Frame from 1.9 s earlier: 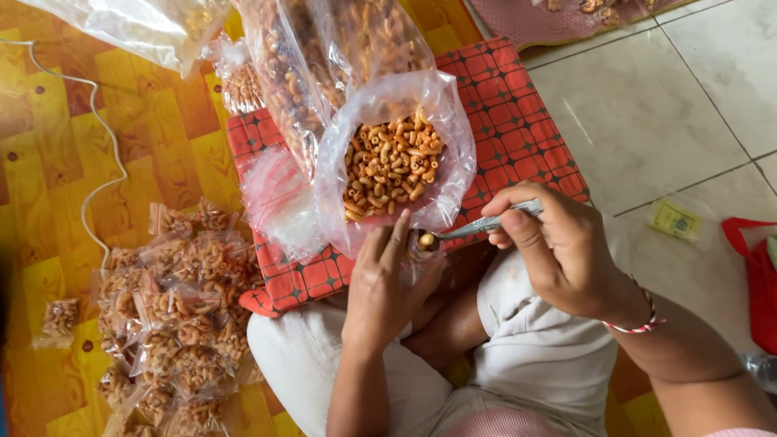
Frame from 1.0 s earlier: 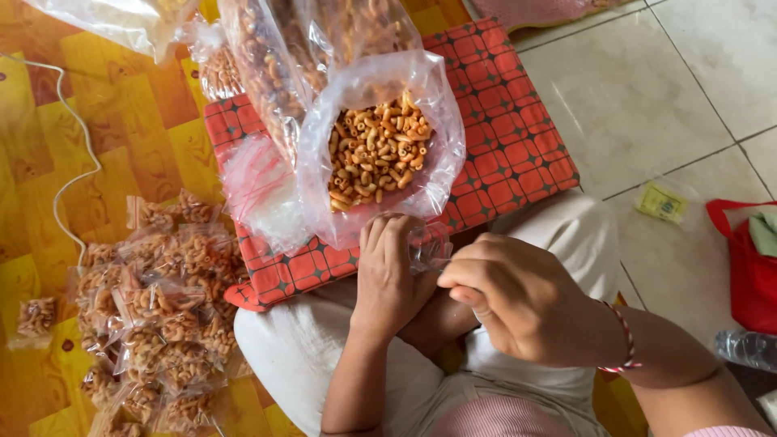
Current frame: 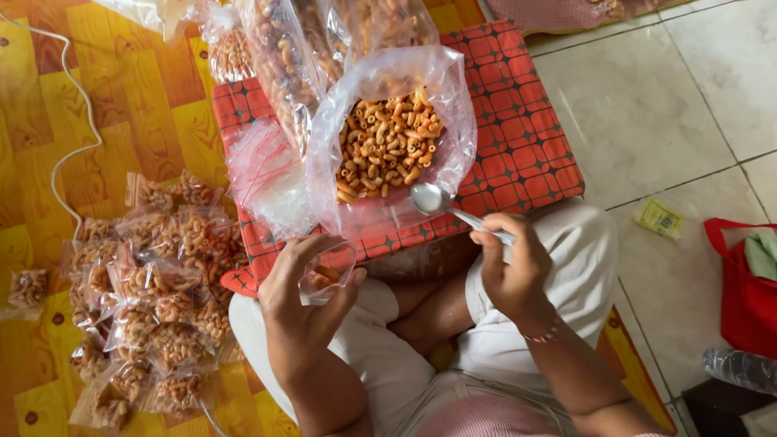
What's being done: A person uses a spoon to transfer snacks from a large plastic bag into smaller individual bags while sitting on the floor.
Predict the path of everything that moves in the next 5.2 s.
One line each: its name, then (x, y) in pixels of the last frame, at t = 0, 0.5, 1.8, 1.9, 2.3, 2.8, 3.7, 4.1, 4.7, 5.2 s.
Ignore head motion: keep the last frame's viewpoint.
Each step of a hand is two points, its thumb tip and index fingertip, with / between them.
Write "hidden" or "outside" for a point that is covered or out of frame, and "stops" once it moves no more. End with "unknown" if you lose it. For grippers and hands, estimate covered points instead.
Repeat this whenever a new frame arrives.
metal spoon: (461, 216) (476, 205) (464, 215) (442, 207) (425, 178) (426, 163) (429, 139) (477, 208) (476, 221) (521, 215)
small clear zip bag: (325, 269) (387, 251) (361, 254) (358, 257) (402, 263) (377, 257) (395, 254) (380, 251) (417, 258) (406, 231)
left hand: (361, 274)/(333, 235) (411, 264)/(382, 223) (389, 255)/(367, 222) (387, 261)/(362, 227) (421, 273)/(405, 235) (395, 274)/(379, 229) (408, 282)/(400, 231) (394, 272)/(377, 209) (426, 272)/(415, 245) (429, 241)/(406, 201)
right hand: (485, 230)/(489, 221) (519, 222)/(515, 213) (473, 228)/(493, 217) (448, 226)/(454, 214) (441, 218)/(436, 214) (419, 130)/(399, 76) (438, 183)/(435, 145) (506, 254)/(496, 233) (485, 227)/(474, 223) (554, 229)/(541, 219)

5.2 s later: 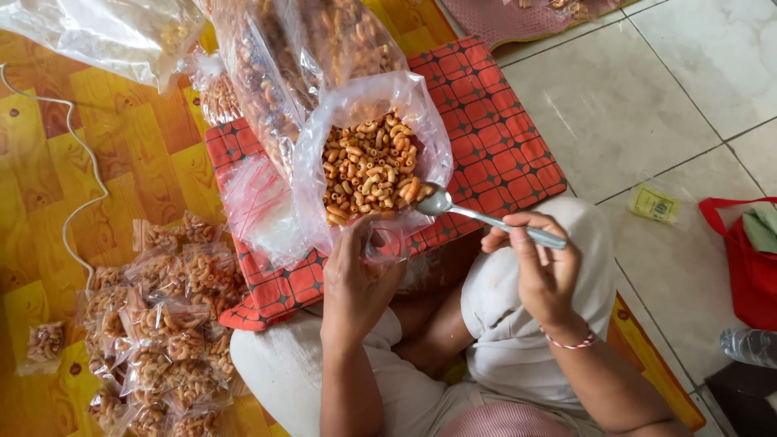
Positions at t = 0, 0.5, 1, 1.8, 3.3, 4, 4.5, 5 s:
metal spoon: (488, 220) (457, 266) (462, 234) (454, 189) (431, 188) (443, 167) (474, 209) (471, 204)
small clear zip bag: (382, 246) (397, 247) (356, 256) (354, 237) (344, 280) (359, 268) (408, 231) (346, 269)
left hand: (405, 254)/(379, 219) (410, 263)/(386, 216) (387, 260)/(360, 228) (382, 240)/(347, 204) (377, 275)/(341, 247) (386, 266)/(352, 238) (424, 241)/(395, 213) (385, 260)/(361, 244)
right hand: (519, 228)/(507, 221) (477, 291)/(464, 276) (472, 248)/(478, 235) (487, 192)/(481, 183) (438, 193)/(432, 186) (465, 159)/(458, 155) (491, 208)/(483, 203) (470, 205)/(479, 200)

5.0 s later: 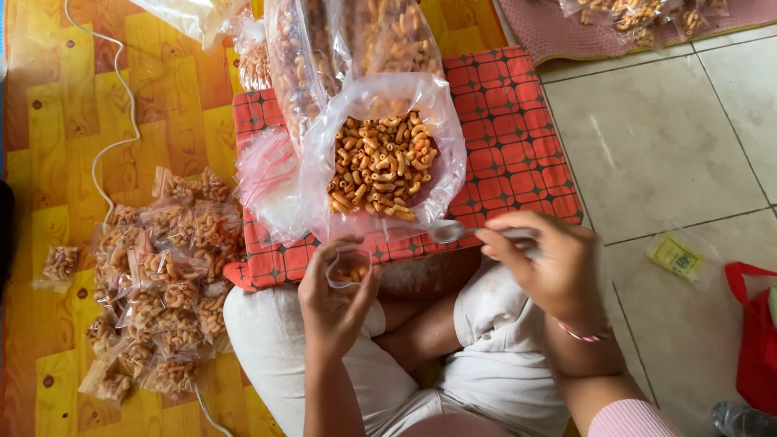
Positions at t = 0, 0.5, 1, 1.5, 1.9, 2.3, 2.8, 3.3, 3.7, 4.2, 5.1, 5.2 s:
metal spoon: (482, 232) (444, 196) (475, 182) (456, 226) (437, 214) (443, 195) (501, 208) (470, 266) (448, 218) (434, 192) (497, 227) (510, 234)
small clear zip bag: (348, 271) (397, 279) (376, 215) (404, 221) (331, 257) (324, 265) (398, 243) (411, 252) (360, 265) (330, 270) (411, 216) (405, 222)
left hand: (388, 268)/(367, 249) (405, 293)/(391, 266) (400, 220)/(373, 193) (423, 228)/(397, 199) (366, 252)/(330, 221) (362, 260)/(320, 228) (416, 262)/(380, 210) (442, 252)/(407, 223) (400, 258)/(360, 235) (365, 261)/(327, 240) (439, 221)/(410, 199) (426, 229)/(405, 204)
right hand: (481, 233)/(490, 229) (456, 194)/(453, 187) (508, 170)/(503, 168) (503, 259)/(492, 256) (442, 220)/(448, 215) (459, 195)/(460, 189) (544, 214)/(543, 202) (513, 295)/(497, 287) (446, 221)/(457, 215) (455, 183)/(454, 180) (516, 242)/(516, 240) (551, 253)/(564, 248)

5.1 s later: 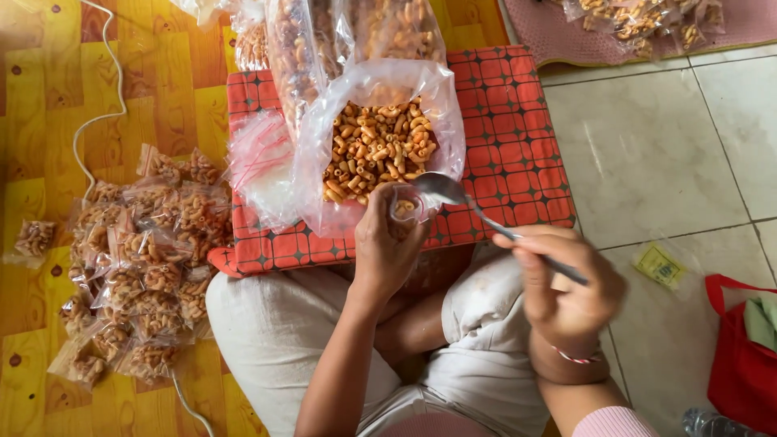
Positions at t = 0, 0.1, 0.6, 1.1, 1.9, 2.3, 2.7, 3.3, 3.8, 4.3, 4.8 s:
metal spoon: (498, 227) (516, 236) (495, 222) (409, 223) stops
small clear zip bag: (407, 209) (402, 215) (380, 253) (382, 239) (418, 269) (418, 274) (414, 275) (428, 280) (428, 283) (425, 290) (424, 297)
left hand: (435, 215)/(407, 191) (421, 223)/(402, 196) (388, 272)/(348, 204) (409, 254)/(378, 202) (414, 256)/(410, 248) (410, 258)/(409, 253) (411, 256)/(407, 256) (416, 269)/(415, 264) (424, 268)/(422, 266) (413, 274)/(410, 279) (395, 301)/(398, 288)
right hand: (513, 242)/(513, 240) (547, 255)/(560, 251) (497, 228)/(511, 218) (414, 271)/(418, 217) (424, 245)/(422, 248) (421, 250)/(427, 254) (414, 252)/(416, 255) (428, 258)/(432, 263) (425, 262)/(431, 268) (424, 267)/(430, 276) (441, 279)/(458, 273)

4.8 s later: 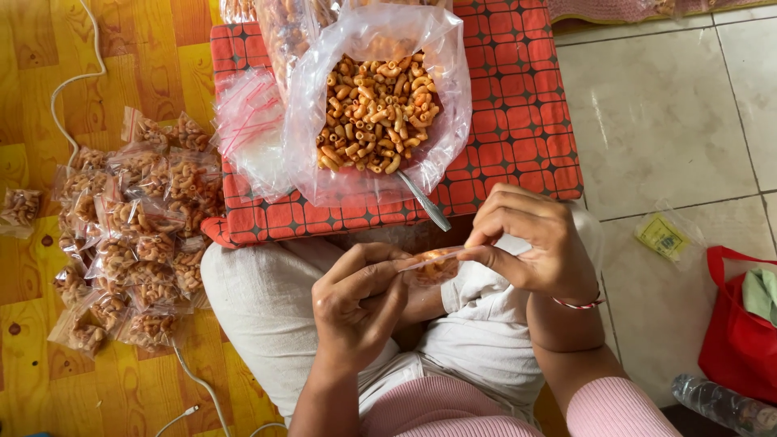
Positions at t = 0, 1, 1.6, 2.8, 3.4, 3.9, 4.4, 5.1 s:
metal spoon: (418, 195) (418, 195) (418, 195) (418, 195) (418, 195) (418, 195) (418, 195) (434, 142)
small clear zip bag: (431, 266) (172, 234) stops
small clear zip bag: hidden hidden (361, 207) (425, 173) (412, 239) (399, 258) (344, 264) (302, 265)
left hand: (408, 279)/(411, 265) (264, 186)/(254, 186) (336, 214)/(322, 206) (415, 172)/(405, 184) (432, 263)/(427, 184) (410, 287)/(409, 208) (370, 287)/(344, 224) (340, 280)/(305, 223)
right hand: (459, 257)/(478, 251) (447, 203)/(455, 210) (406, 196)/(395, 180) (438, 158)/(431, 174) (424, 256)/(414, 233) (415, 260)/(406, 256) (509, 198)/(490, 169) (450, 152)/(434, 124)

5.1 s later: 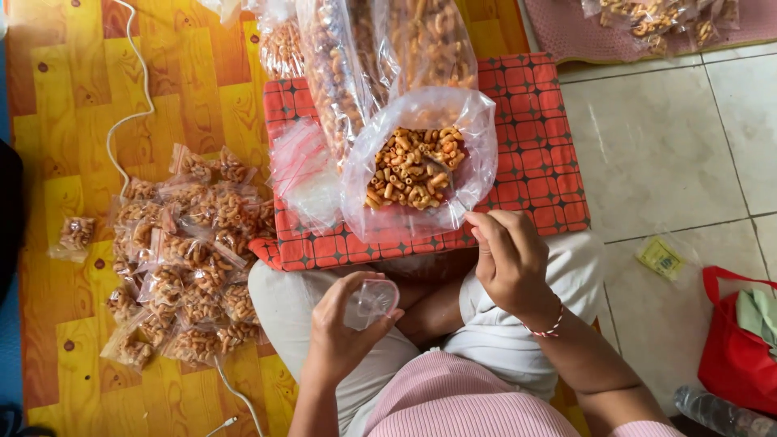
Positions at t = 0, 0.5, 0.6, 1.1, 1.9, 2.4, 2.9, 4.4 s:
metal spoon: (459, 202) (483, 226) (485, 249) (467, 222) (509, 223) (518, 212) (488, 207) (487, 202)
small clear zip bag: (370, 303) (431, 273) (430, 274) (408, 277) (424, 201) (417, 203) (439, 209) (402, 230)
left hand: (396, 313)/(373, 273) (437, 290)/(422, 258) (437, 292)/(424, 257) (434, 288)/(414, 249) (425, 217)/(420, 176) (428, 221)/(415, 171) (455, 225)/(449, 179) (414, 238)/(402, 194)
right hand: (478, 225)/(469, 210) (526, 252)/(517, 237) (538, 269)/(524, 259) (474, 234)/(485, 235) (539, 238)/(545, 239) (562, 222)/(568, 222) (505, 210)/(505, 210) (512, 209)/(516, 210)

